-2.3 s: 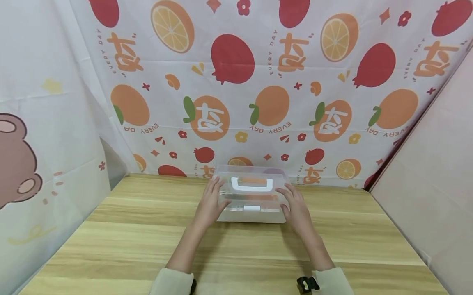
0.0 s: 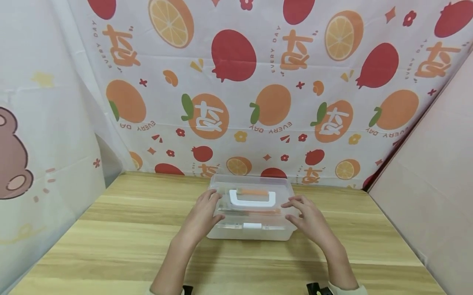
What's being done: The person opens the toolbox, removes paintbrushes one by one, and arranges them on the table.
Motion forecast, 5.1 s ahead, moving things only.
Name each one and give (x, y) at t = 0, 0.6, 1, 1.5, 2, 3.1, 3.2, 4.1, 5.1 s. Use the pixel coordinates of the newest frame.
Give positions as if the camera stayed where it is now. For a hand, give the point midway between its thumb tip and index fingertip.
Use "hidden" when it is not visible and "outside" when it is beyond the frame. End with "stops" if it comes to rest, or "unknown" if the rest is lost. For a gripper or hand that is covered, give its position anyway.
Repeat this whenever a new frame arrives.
left hand: (209, 208) (210, 211) (210, 214) (211, 219) (209, 216) (210, 212) stops
right hand: (272, 214) (274, 216) (274, 219) (276, 223) (273, 221) (272, 220) (272, 220) (250, 229) (230, 246)

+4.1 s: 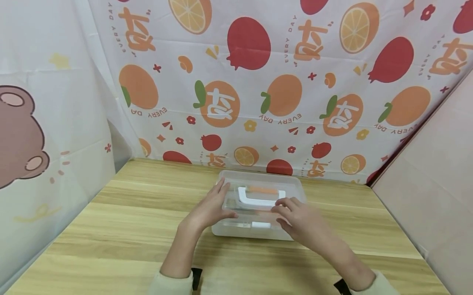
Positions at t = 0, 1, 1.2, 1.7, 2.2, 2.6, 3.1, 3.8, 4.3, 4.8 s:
right hand: (263, 218) (242, 234) (242, 234) (240, 235) (238, 230) (239, 228) (244, 231) (251, 233) (268, 222) (280, 208)

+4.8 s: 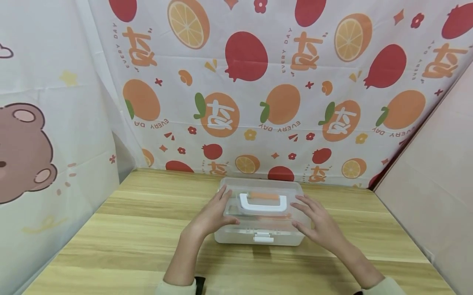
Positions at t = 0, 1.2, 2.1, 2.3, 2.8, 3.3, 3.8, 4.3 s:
left hand: (222, 207) (217, 198) (203, 208) (203, 210) (204, 211) (205, 212) (204, 221) (202, 218)
right hand: (280, 215) (285, 221) (283, 207) (283, 203) (283, 197) (283, 196) (284, 200) (283, 193)

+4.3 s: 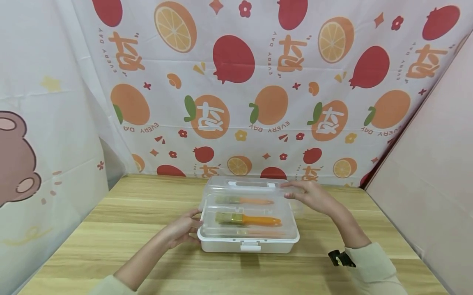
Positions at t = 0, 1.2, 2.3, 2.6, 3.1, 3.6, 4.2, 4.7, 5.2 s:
translucent white plastic toolbox: (249, 215) (248, 208) (248, 204) (248, 203) (250, 207) (248, 204) (249, 204) (248, 205) (250, 210)
right hand: (270, 192) (269, 166) (275, 159) (280, 159) (283, 170) (280, 176) (277, 177) (274, 178) (272, 183)

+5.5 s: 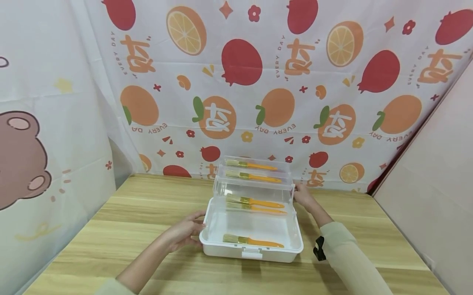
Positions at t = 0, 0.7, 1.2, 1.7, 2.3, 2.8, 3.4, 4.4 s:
right hand: (278, 190) (275, 193) (282, 183) (282, 181) (256, 210) (244, 244) (247, 249) (245, 245)

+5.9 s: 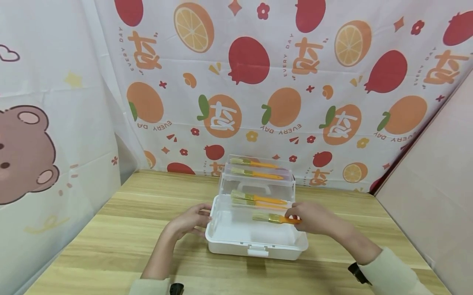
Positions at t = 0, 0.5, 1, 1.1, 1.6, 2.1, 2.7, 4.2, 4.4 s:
orange-handled paintbrush: (285, 220) (311, 219) (328, 215) (329, 216) (331, 215) (325, 216) (316, 216) (309, 220) (309, 220)
right hand: (279, 224) (304, 225) (320, 224) (321, 223) (321, 220) (315, 221) (307, 222) (301, 227) (300, 226)

